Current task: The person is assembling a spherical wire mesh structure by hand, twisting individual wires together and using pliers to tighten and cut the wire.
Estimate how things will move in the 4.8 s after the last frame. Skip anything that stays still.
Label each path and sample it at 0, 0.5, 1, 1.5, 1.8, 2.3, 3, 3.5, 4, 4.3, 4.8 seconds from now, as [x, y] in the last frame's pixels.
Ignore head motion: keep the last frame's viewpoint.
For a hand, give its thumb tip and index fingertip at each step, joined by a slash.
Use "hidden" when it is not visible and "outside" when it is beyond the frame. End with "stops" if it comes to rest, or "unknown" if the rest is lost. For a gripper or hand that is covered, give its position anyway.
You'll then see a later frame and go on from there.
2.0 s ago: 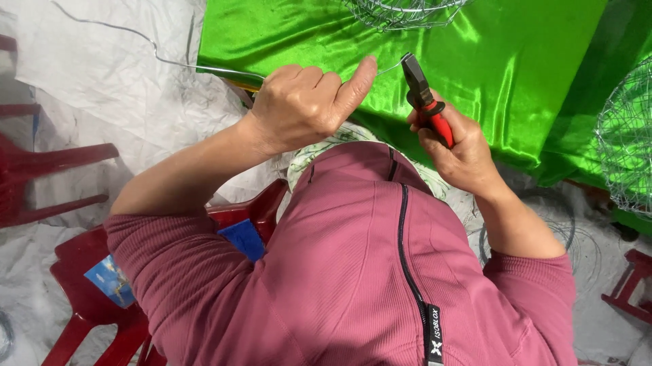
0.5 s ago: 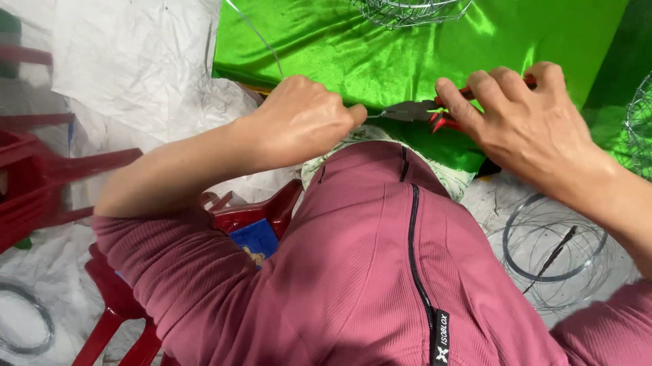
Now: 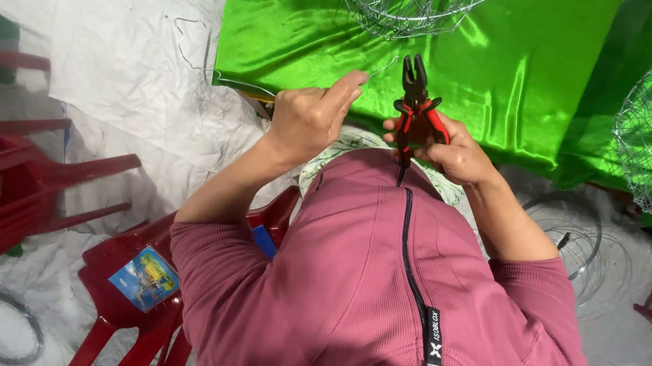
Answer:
red and black pliers: [417, 107] [412, 115] [410, 118] [412, 113] [413, 113] [417, 116] [433, 127] [427, 147] [426, 107] [423, 90] [408, 103]
bent piece of silver wire: [276, 97] [273, 93] [273, 96] [269, 99] [269, 100] [269, 98] [264, 93] [273, 87] [276, 98] [310, 115] [302, 104]
left hand: [356, 92]/[363, 76] [350, 96]/[362, 81] [356, 97]/[363, 83] [352, 99]/[356, 86] [352, 98]/[355, 87] [351, 103]/[353, 97] [342, 127]/[338, 123] [338, 146]/[316, 143] [353, 86]/[362, 86] [377, 89]/[390, 62] [360, 89]/[371, 67]
right hand: [423, 155]/[402, 113] [417, 165]/[395, 120] [412, 157]/[394, 124] [413, 151]/[397, 116] [413, 150]/[399, 114] [419, 141]/[411, 127] [467, 130]/[445, 111] [447, 131]/[447, 119] [420, 141]/[409, 123] [401, 121]/[407, 88] [397, 146]/[384, 115]

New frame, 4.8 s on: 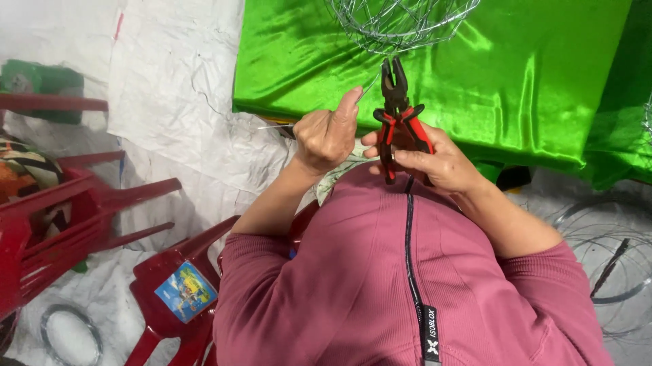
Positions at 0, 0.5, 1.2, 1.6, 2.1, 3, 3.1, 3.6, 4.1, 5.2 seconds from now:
red and black pliers: [398, 115] [391, 122] [390, 127] [394, 128] [406, 140] [431, 157] [430, 137] [395, 141] stops
bent piece of silver wire: [296, 126] [287, 124] [286, 123] [286, 124] [274, 122] [230, 116] [232, 114] [252, 113] [251, 114] [260, 119]
left hand: [349, 108]/[356, 86] [339, 112]/[344, 89] [337, 118]/[346, 98] [339, 123]/[351, 108] [331, 130]/[345, 125] [300, 119]/[315, 123] [307, 118]/[313, 117] [312, 121]/[324, 106] [312, 123]/[324, 106] [318, 119]/[334, 109]
right hand: [391, 157]/[378, 128] [392, 165]/[372, 134] [392, 169]/[373, 141] [391, 164]/[375, 155] [408, 165]/[395, 163] [449, 171]/[438, 172] [443, 164]/[428, 164] [402, 175]/[369, 148] [398, 175]/[366, 145] [395, 176]/[368, 141]

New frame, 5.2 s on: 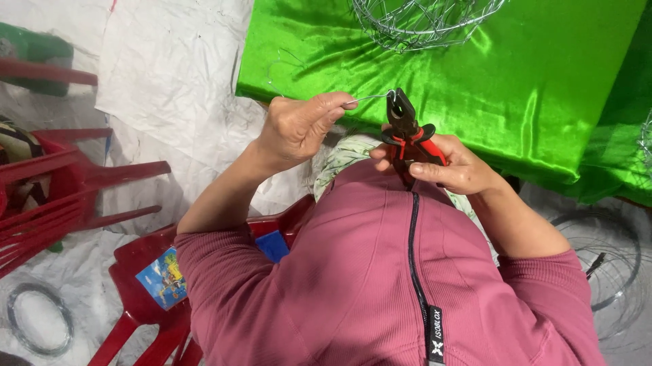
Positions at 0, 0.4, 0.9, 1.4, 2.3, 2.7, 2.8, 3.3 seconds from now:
red and black pliers: [407, 136] [408, 134] [409, 142] [411, 134] [410, 136] [415, 135] [414, 136] [417, 183]
bent piece of silver wire: [277, 104] [280, 102] [285, 104] [289, 100] [290, 105] [284, 102] [283, 97] [303, 100]
left hand: [338, 108]/[355, 100] [342, 103]/[358, 100] [349, 111]/[366, 110] [350, 106]/[367, 107] [349, 110]/[368, 118] [351, 110]/[372, 112] [350, 113]/[371, 111] [351, 148]/[372, 151]
right hand: [407, 173]/[383, 136] [407, 171]/[382, 137] [406, 175]/[380, 141] [408, 172]/[383, 132] [416, 163]/[380, 129] [420, 155]/[391, 163] [418, 158]/[395, 169] [427, 205]/[422, 215]

